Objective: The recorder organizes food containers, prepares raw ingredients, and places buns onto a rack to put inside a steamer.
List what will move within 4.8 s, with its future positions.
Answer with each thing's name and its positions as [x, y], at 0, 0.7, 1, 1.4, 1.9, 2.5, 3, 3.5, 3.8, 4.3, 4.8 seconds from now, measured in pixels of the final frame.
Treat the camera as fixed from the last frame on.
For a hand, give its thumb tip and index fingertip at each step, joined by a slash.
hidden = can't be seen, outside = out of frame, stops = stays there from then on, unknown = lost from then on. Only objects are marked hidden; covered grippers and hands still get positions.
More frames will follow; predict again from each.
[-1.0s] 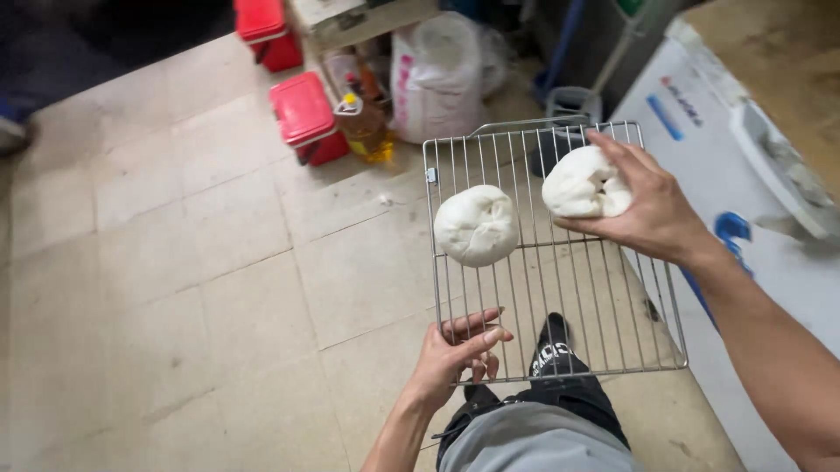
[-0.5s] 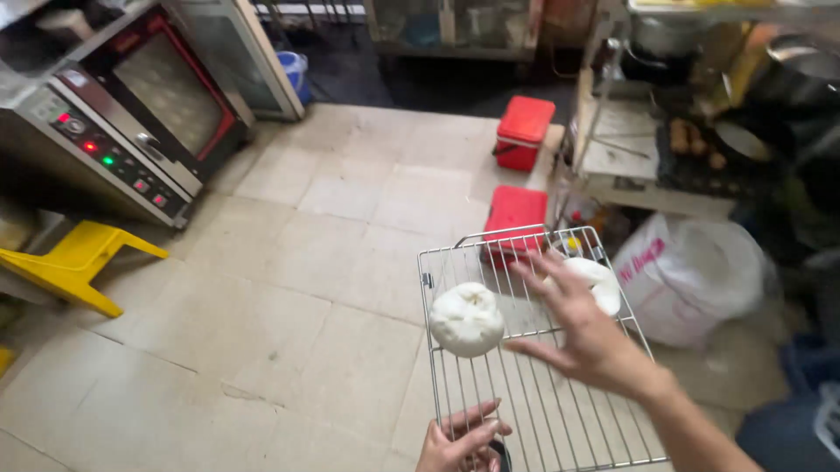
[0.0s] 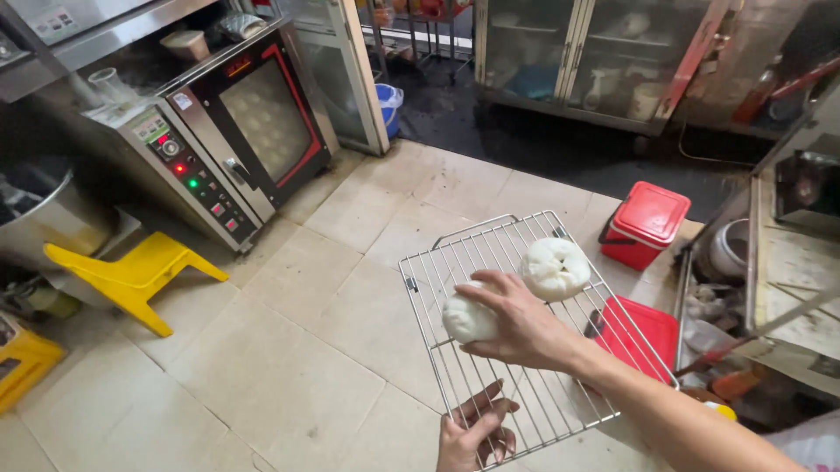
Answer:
metal wire rack: [528, 334] [434, 121] [433, 90] [448, 41] [445, 43] outside outside outside outside outside outside
white bun with dark slit: [555, 267] [450, 79] [445, 40] [456, 7] [455, 9] outside outside outside outside outside outside
white pleated bun: [472, 313] [409, 122] [413, 89] [426, 42] [421, 45] outside outside outside outside outside outside
left hand: [497, 412]/[499, 391] [406, 138]/[412, 141] [405, 98]/[410, 102] [413, 38]/[420, 44] [409, 51]/[415, 50] outside outside outside outside outside outside
right hand: [469, 358]/[456, 293] [456, 67]/[461, 39] [433, 31]/outside outside outside outside outside outside outside outside outside

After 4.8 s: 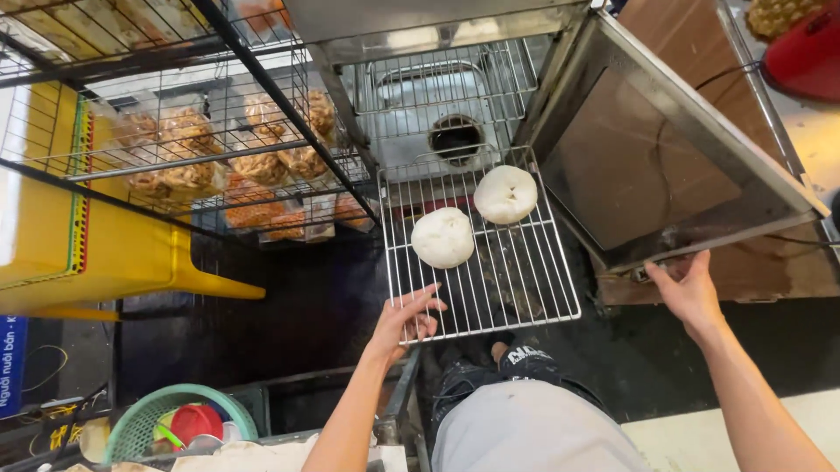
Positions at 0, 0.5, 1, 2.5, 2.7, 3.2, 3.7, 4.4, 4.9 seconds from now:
metal wire rack: [475, 246] [449, 205] [440, 153] [448, 116] [448, 116] [448, 116] hidden hidden hidden
white bun with dark slit: [505, 194] [474, 160] [467, 113] [470, 45] [470, 45] [470, 45] hidden hidden hidden
white pleated bun: [442, 237] [424, 199] [419, 148] [410, 78] [410, 78] [410, 78] hidden hidden hidden
steamer door with glass window: [659, 157] [622, 149] [623, 128] [832, 162] [791, 222] [498, 209] [401, 106] [562, 51] outside
left hand: [425, 297]/[438, 286] [404, 244]/[416, 239] [390, 174]/[396, 184] outside outside outside outside outside outside
right hand: [649, 265]/[679, 248] [619, 254]/[669, 229] [497, 214]/[496, 210] outside [764, 343]/[767, 315] [396, 348]/[436, 343] [301, 176]/[326, 190] [478, 106]/[448, 129] outside

